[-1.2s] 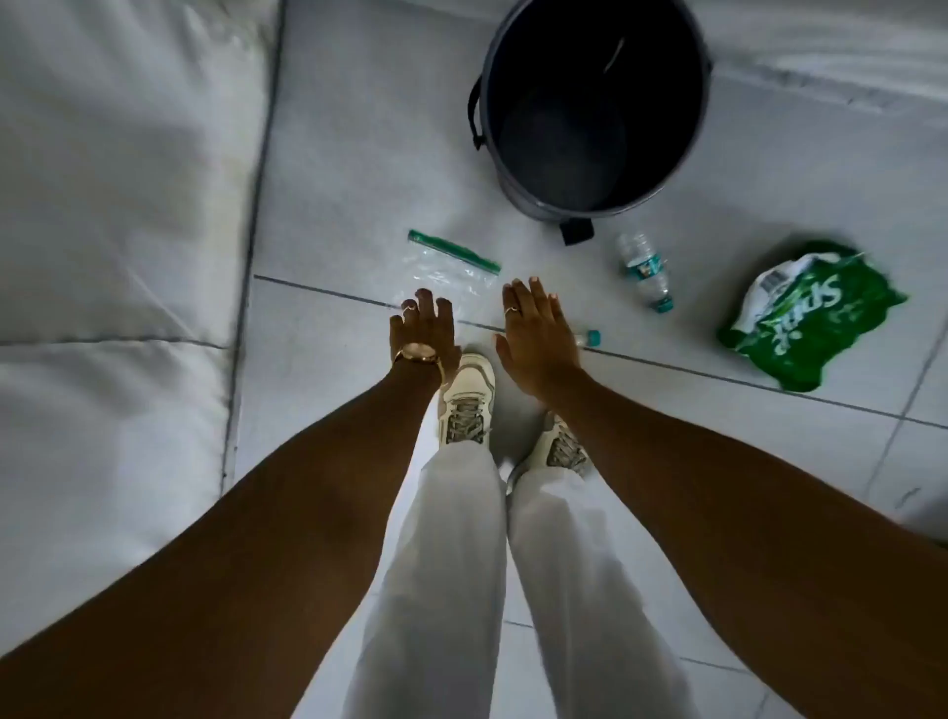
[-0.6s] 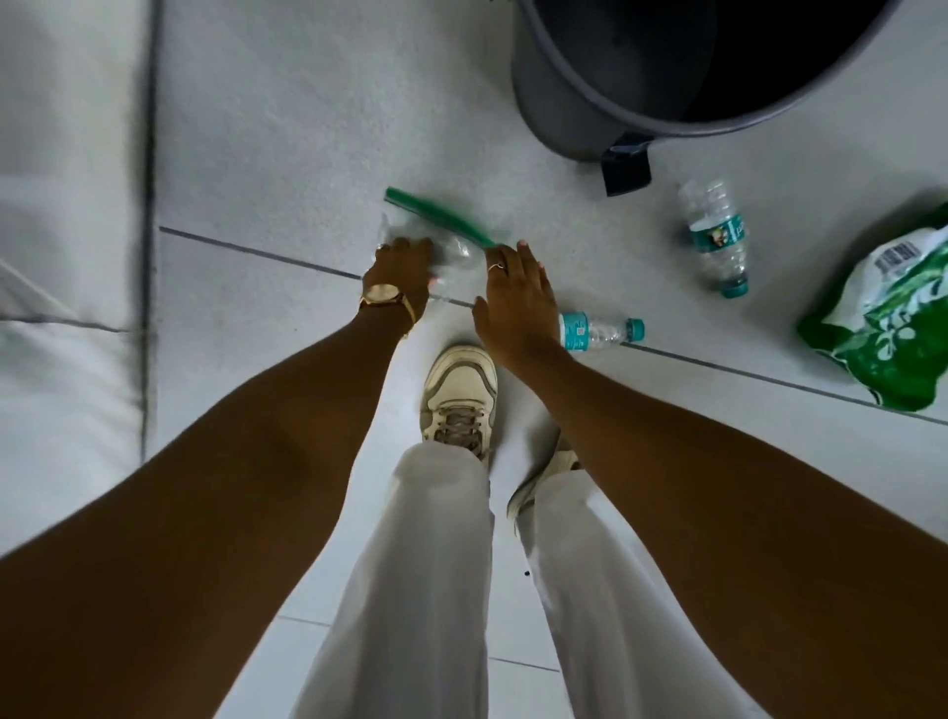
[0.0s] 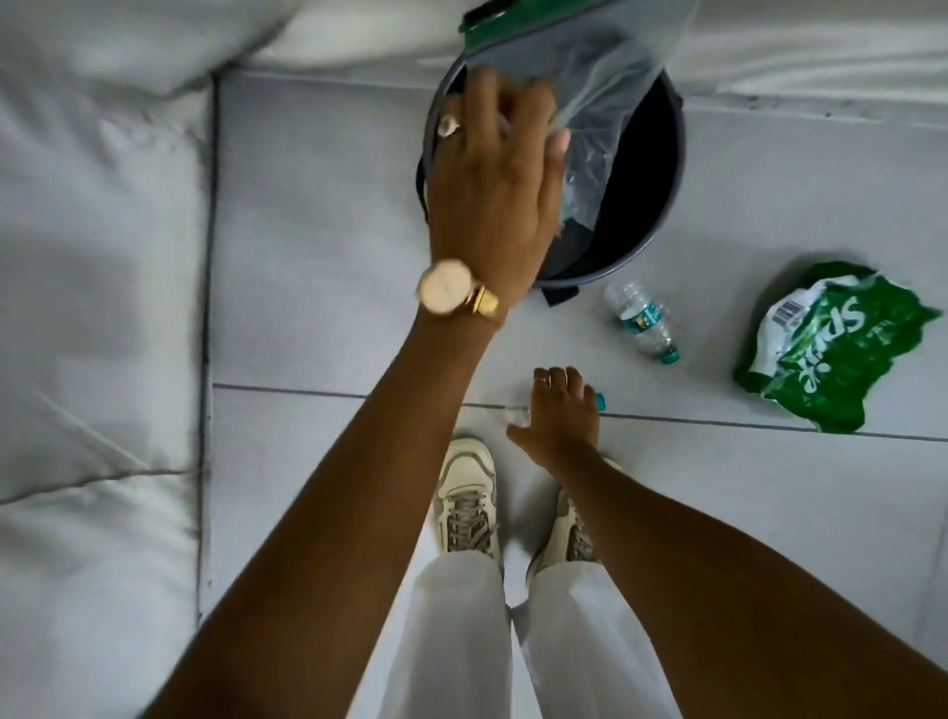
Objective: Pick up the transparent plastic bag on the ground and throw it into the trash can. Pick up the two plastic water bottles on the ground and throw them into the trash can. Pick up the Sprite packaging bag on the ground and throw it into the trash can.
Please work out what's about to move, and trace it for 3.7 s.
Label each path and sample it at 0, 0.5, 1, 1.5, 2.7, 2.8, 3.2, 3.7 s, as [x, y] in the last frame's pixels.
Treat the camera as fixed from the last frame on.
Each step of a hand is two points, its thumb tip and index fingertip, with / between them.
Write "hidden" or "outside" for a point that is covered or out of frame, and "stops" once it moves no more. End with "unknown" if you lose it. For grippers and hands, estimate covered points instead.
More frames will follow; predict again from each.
transparent plastic bag with green zip strip: [585, 89] [572, 219] [572, 219] [572, 219] [572, 219] [572, 219] [572, 219] hidden
small plastic water bottle with teal label: [527, 414] [556, 416] [743, 179] hidden hidden hidden hidden hidden
small plastic water bottle with teal label: [641, 319] [641, 319] [641, 319] [625, 330] [570, 171] [579, 181] [597, 159] hidden
green Sprite packaging bag: [832, 344] [832, 344] [832, 344] [832, 344] [832, 344] [835, 342] [826, 238] [568, 124]
left hand: [552, 123]/[535, 113] [577, 226]/[558, 194] [614, 244]/[621, 140] [544, 228]/[527, 164] [558, 196]/[558, 148] [565, 191]/[561, 156] [628, 143]/[604, 129] [535, 114]/outside
right hand: [510, 422]/[541, 368] [567, 429]/[569, 380] [691, 244]/[773, 165] [627, 355]/[656, 313] [734, 354]/[750, 362] [733, 357]/[761, 369] [734, 312]/[763, 313] [637, 231]/[634, 219]

